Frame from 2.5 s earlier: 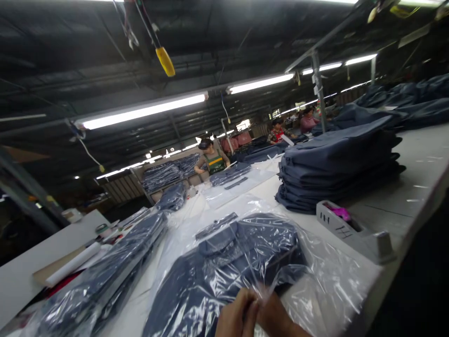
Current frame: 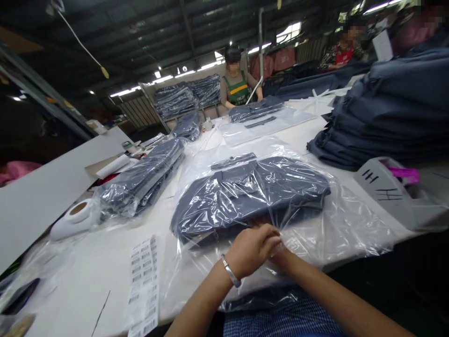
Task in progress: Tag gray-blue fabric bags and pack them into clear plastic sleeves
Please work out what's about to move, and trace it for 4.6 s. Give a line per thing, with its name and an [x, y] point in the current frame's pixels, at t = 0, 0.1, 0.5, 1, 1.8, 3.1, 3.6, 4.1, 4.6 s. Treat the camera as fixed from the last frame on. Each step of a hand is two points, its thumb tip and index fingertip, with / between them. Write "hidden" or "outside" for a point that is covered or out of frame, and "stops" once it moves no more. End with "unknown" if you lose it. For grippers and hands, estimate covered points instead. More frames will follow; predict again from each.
gray-blue fabric bag in clear plastic sleeve: [249, 198] [248, 197] [247, 199] [237, 203] [243, 201] [242, 201] [236, 201] [242, 199] [238, 199]
left hand: [277, 239]/[281, 237] [265, 224]/[269, 223] [240, 217]/[241, 202] [245, 227]/[242, 208] [241, 226]/[239, 208] [212, 244]/[209, 224] stops

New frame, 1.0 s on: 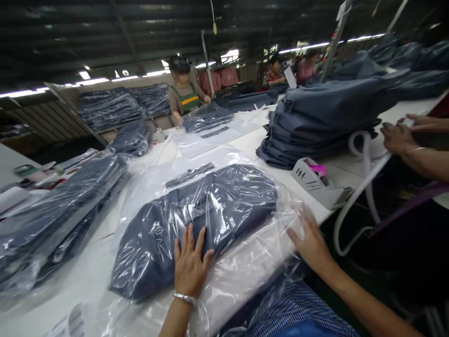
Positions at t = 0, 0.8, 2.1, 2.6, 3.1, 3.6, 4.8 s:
gray-blue fabric bag in clear plastic sleeve: [196, 225] [204, 221] [202, 222] [194, 223] [202, 220] [198, 219] [221, 209]
left hand: [210, 249]/[204, 229] [205, 251]/[200, 230] [171, 286]/[164, 261] [168, 288]/[163, 262] [169, 286]/[165, 262] [168, 287]/[165, 263] [135, 262]/[131, 267]
right hand: [292, 230]/[295, 213] [231, 212]/[228, 196] [294, 224]/[286, 205] [305, 259]/[294, 256] [284, 267]/[272, 271] [230, 202]/[232, 203] [228, 203]/[233, 205]

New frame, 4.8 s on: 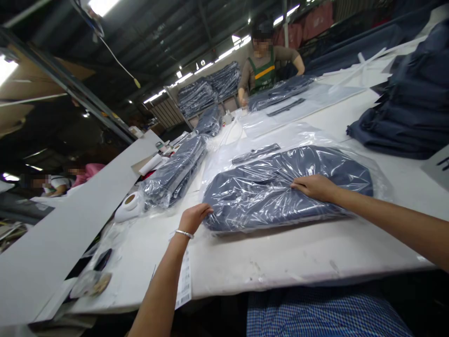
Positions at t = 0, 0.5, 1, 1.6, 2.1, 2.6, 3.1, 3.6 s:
gray-blue fabric bag in clear plastic sleeve: [284, 190] [287, 191] [289, 190] [285, 189] [257, 196] [251, 198] [251, 197] [253, 194]
left hand: [213, 211]/[210, 213] [213, 209]/[212, 213] [212, 210]/[210, 210] [227, 219]/[226, 208] [223, 222]/[227, 212] [223, 223]/[226, 210] unknown
right hand: [293, 186]/[299, 190] [298, 184]/[303, 189] [298, 185]/[302, 189] [297, 185]/[304, 190] [302, 181]/[309, 180] [390, 196]/[384, 197] [355, 164]/[375, 169] [395, 131]/[381, 143]

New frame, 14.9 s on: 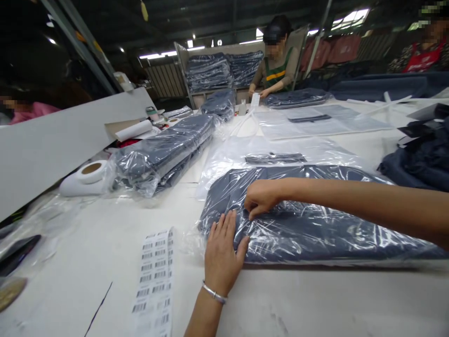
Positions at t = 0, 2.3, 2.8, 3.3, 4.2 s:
gray-blue fabric bag in clear plastic sleeve: [316, 215] hidden [361, 245] hidden [332, 264]

